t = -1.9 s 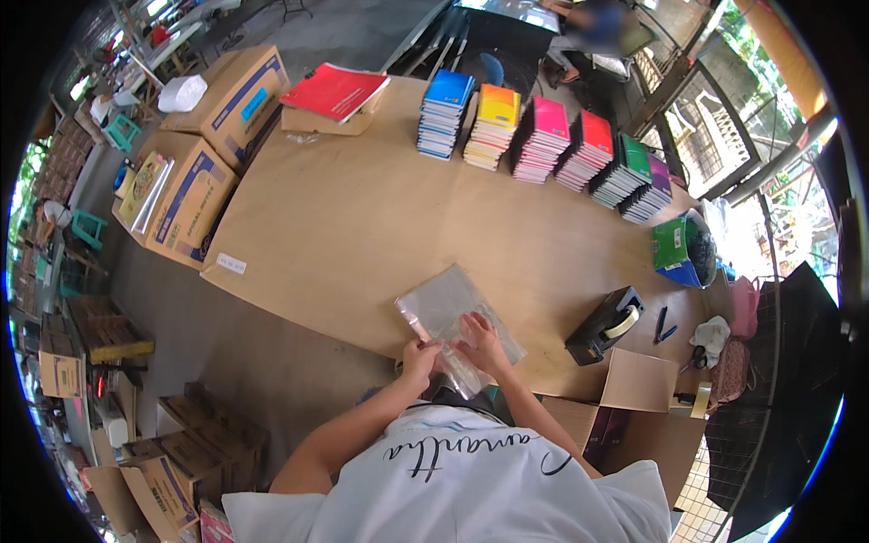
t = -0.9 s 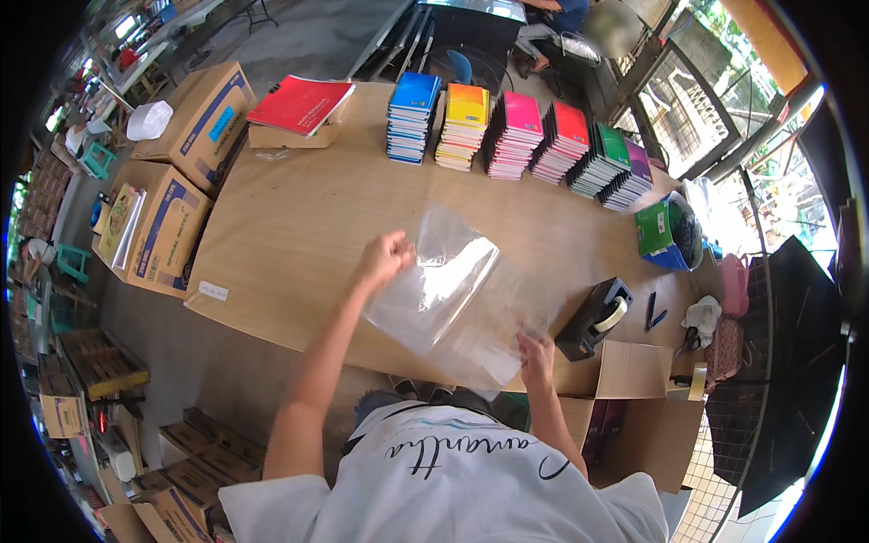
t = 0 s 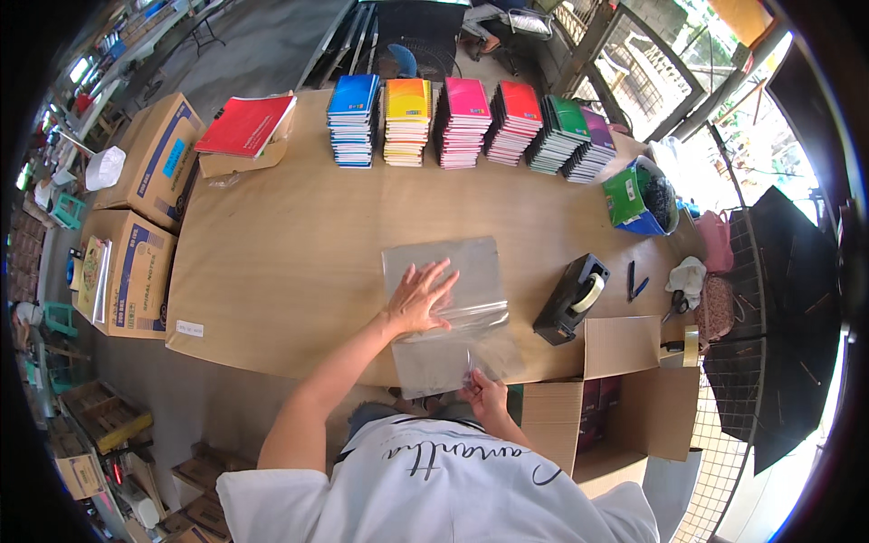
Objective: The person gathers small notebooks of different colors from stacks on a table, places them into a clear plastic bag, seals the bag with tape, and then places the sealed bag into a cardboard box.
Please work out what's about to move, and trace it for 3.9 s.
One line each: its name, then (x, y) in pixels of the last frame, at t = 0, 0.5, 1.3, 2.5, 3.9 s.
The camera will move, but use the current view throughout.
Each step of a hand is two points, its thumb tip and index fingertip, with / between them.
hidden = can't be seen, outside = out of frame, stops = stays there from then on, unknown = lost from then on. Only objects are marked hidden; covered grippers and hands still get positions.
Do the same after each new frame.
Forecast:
stack of clear plastic sheets: (451, 315) (611, 252) (641, 262) stops
clear plastic wrapping sheet: (448, 315) (455, 284) (417, 362) (459, 308) (438, 304)
left hand: (444, 301)/(449, 278) (421, 302)/(435, 290) (423, 336)/(424, 301) (409, 266)/(424, 270) (416, 385)/(415, 320)
right hand: (477, 370)/(476, 366) (647, 305)/(644, 296) (457, 358)/(468, 334) (510, 355)/(511, 347) (480, 385)/(470, 346)

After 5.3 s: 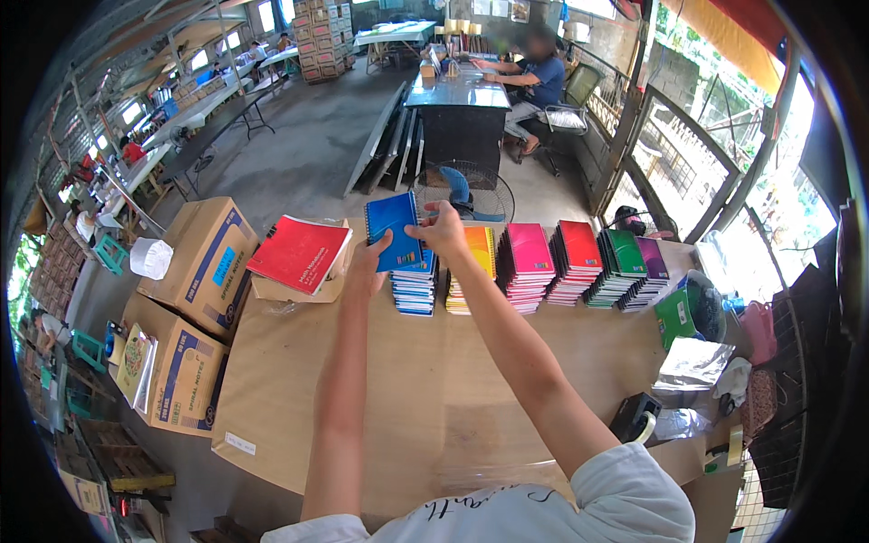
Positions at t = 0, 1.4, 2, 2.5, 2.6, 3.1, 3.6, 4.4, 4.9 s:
small blue notebook: (395, 231) (487, 308) (510, 323) (527, 336) (527, 338) (559, 379) (556, 378) (566, 460) (535, 450)
small yellow notebook: (477, 246) (458, 272) hidden hidden hidden hidden hidden hidden hidden
small pink notebook: (530, 247) (490, 249) (504, 282) hidden hidden hidden hidden hidden hidden
small red notebook: (580, 244) (580, 244) (578, 233) (526, 292) (526, 295) (573, 334) (563, 328) hidden hidden
small green notebook: (625, 251) (625, 251) (625, 251) (625, 251) (626, 253) (537, 343) (532, 347) (549, 386) (558, 410)
left hand: (388, 235)/(375, 232) (444, 266)/(460, 255) (480, 278)/(486, 268) (517, 295)/(517, 283) (517, 297)/(517, 285) (534, 322)/(542, 322) (529, 333)/(534, 330) (532, 479)/(565, 452) (468, 475)/(470, 426)
right hand: (410, 226)/(429, 214) (507, 240)/(527, 242) (582, 240)/(591, 241) (626, 282)/(626, 258) (636, 274)/(634, 256) (585, 294)/(573, 284) (676, 282)/(674, 265) (594, 437)/(550, 446) (540, 459)/(553, 426)

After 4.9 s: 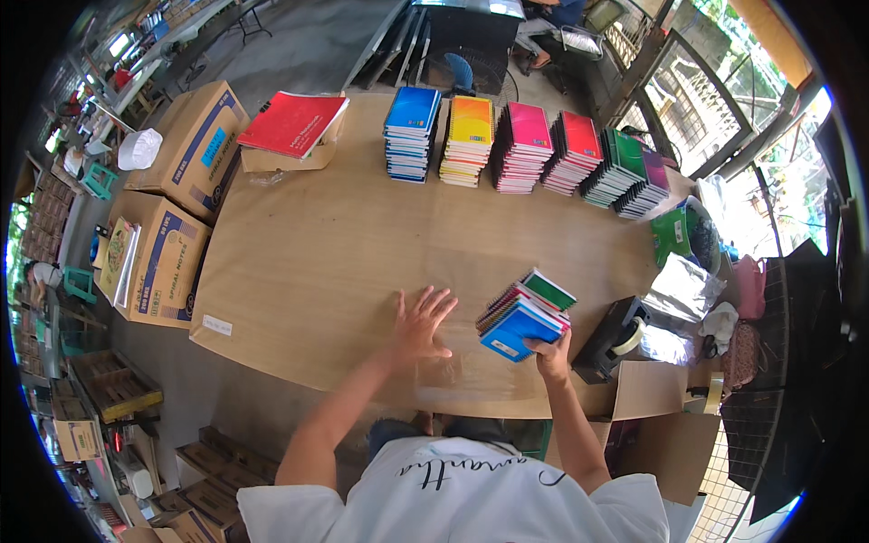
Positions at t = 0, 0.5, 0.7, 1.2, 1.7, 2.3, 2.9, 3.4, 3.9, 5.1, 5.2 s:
clear plastic wrapping sheet: (468, 326) (468, 326) (468, 326) (468, 326) (468, 326) (468, 326) (476, 321) (475, 318) (473, 317) (473, 307) (473, 307)
small blue notebook: (521, 331) (479, 330) (477, 337) (478, 340) (490, 334) (478, 320) stops
left hand: (448, 359)/(454, 302) (475, 346)/(462, 272) (474, 356)/(465, 290) (479, 352)/(469, 305) (455, 385)/(446, 348) (452, 390)/(446, 355) (448, 368)/(448, 362) (448, 353)/(445, 353) (444, 356)/(444, 352) (488, 377)/(496, 343) (487, 376)/(496, 342)
right hand: (526, 342)/(542, 308) (472, 355)/(520, 286) (474, 357)/(514, 293) (470, 353)/(499, 305) (469, 328)/(486, 297) (455, 320)/(470, 293) (483, 378)/(486, 373) (513, 373)/(516, 368) (473, 408)/(483, 384) (523, 321)/(526, 323) (523, 321)/(525, 323)

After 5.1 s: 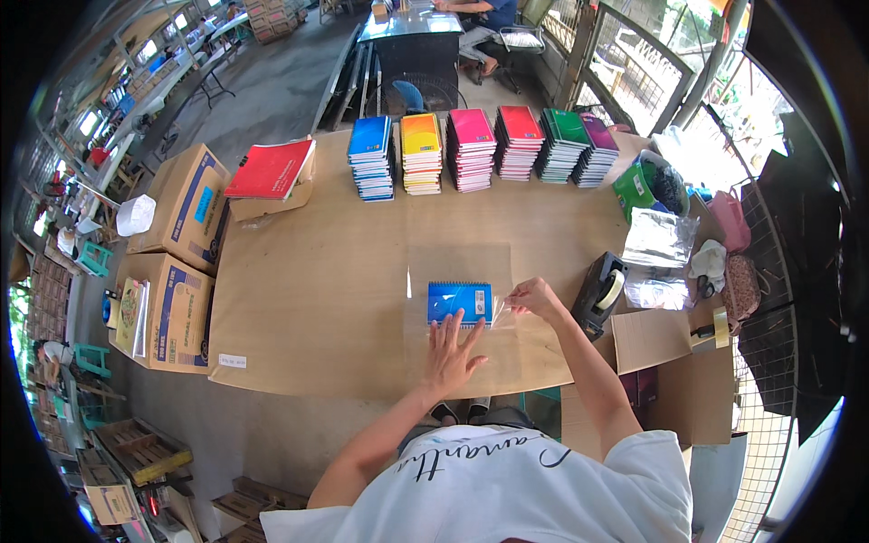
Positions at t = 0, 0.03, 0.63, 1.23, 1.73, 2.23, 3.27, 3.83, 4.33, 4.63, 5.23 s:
left hand: (484, 356)/(482, 322) (483, 355)/(482, 321) (483, 354)/(482, 320) (486, 347)/(479, 307) (489, 346)/(477, 304) (488, 332)/(461, 298) (450, 315)/(449, 302) (453, 333)/(453, 308) (451, 332)/(451, 306) (451, 331)/(452, 303) (456, 346)/(474, 321)
right hand: (506, 300)/(510, 302) (506, 300)/(510, 302) (472, 259)/(470, 257) (470, 264)/(464, 260) (466, 295)/(461, 296) (464, 305)/(462, 306) (468, 305)/(463, 303) (464, 301)/(466, 297) (465, 300)/(465, 298) (491, 242)/(493, 235) (472, 302)/(463, 296)

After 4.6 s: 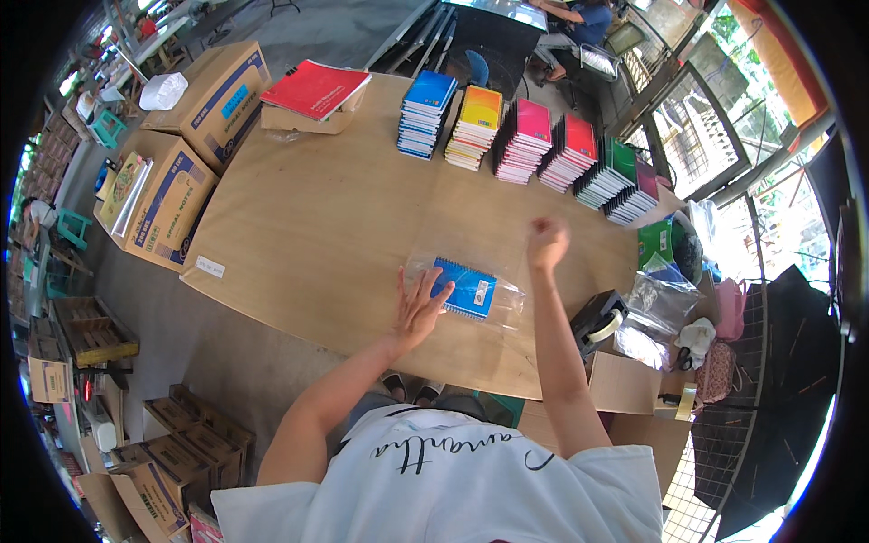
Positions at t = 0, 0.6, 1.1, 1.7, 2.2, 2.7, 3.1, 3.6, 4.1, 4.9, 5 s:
clear plastic wrapping sheet: (464, 289) (456, 287) (458, 288) (466, 287) (463, 288) (460, 288) (464, 288) (458, 290) (477, 305) (468, 309) (469, 308)
small blue notebook: (463, 288) (454, 283) (455, 283) (463, 284) (463, 289) (460, 287) (460, 285) (456, 290) (476, 324) (467, 323) (468, 322)
strip of clear tape: hidden hidden hidden hidden (594, 355) (560, 363) (468, 294) hidden hidden hidden hidden
left hand: (441, 309)/(455, 282) (442, 326)/(469, 308) (471, 339)/(474, 295) (442, 327)/(453, 301) (439, 312)/(451, 292) (439, 312)/(451, 291) (445, 312)/(455, 288) (420, 314)/(410, 292) (474, 340)/(447, 288) (424, 314)/(476, 319) (425, 315)/(477, 323)
right hand: (512, 237)/(516, 231) (473, 287)/(466, 279) (472, 291)/(467, 289) (467, 314)/(465, 292) (591, 348)/(590, 350) (559, 359)/(552, 357) (463, 293)/(507, 266) (463, 284)/(504, 253) (464, 329)/(497, 284) (488, 310)/(488, 309) (489, 311)/(486, 306)

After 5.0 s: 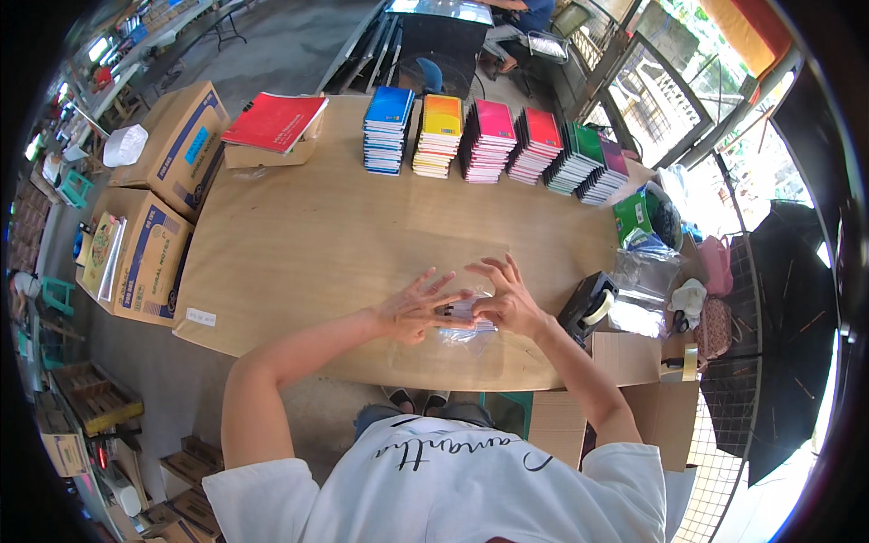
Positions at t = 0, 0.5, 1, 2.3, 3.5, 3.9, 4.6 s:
clear plastic wrapping sheet: (463, 315) (467, 314) (471, 319) (471, 316) (469, 317) (486, 310) (477, 312)
left hand: (421, 328)/(473, 328) (472, 297)/(484, 264) (477, 340)/(474, 305) (462, 317)/(459, 314) (467, 321)/(466, 283) (455, 334)/(456, 277) (460, 330)/(457, 270)
right hand: (483, 314)/(480, 310) (471, 316)/(496, 256) (471, 312)/(494, 254) (539, 326)/(540, 317) (472, 333)/(481, 345) (496, 338)/(487, 307) (535, 327)/(536, 290)

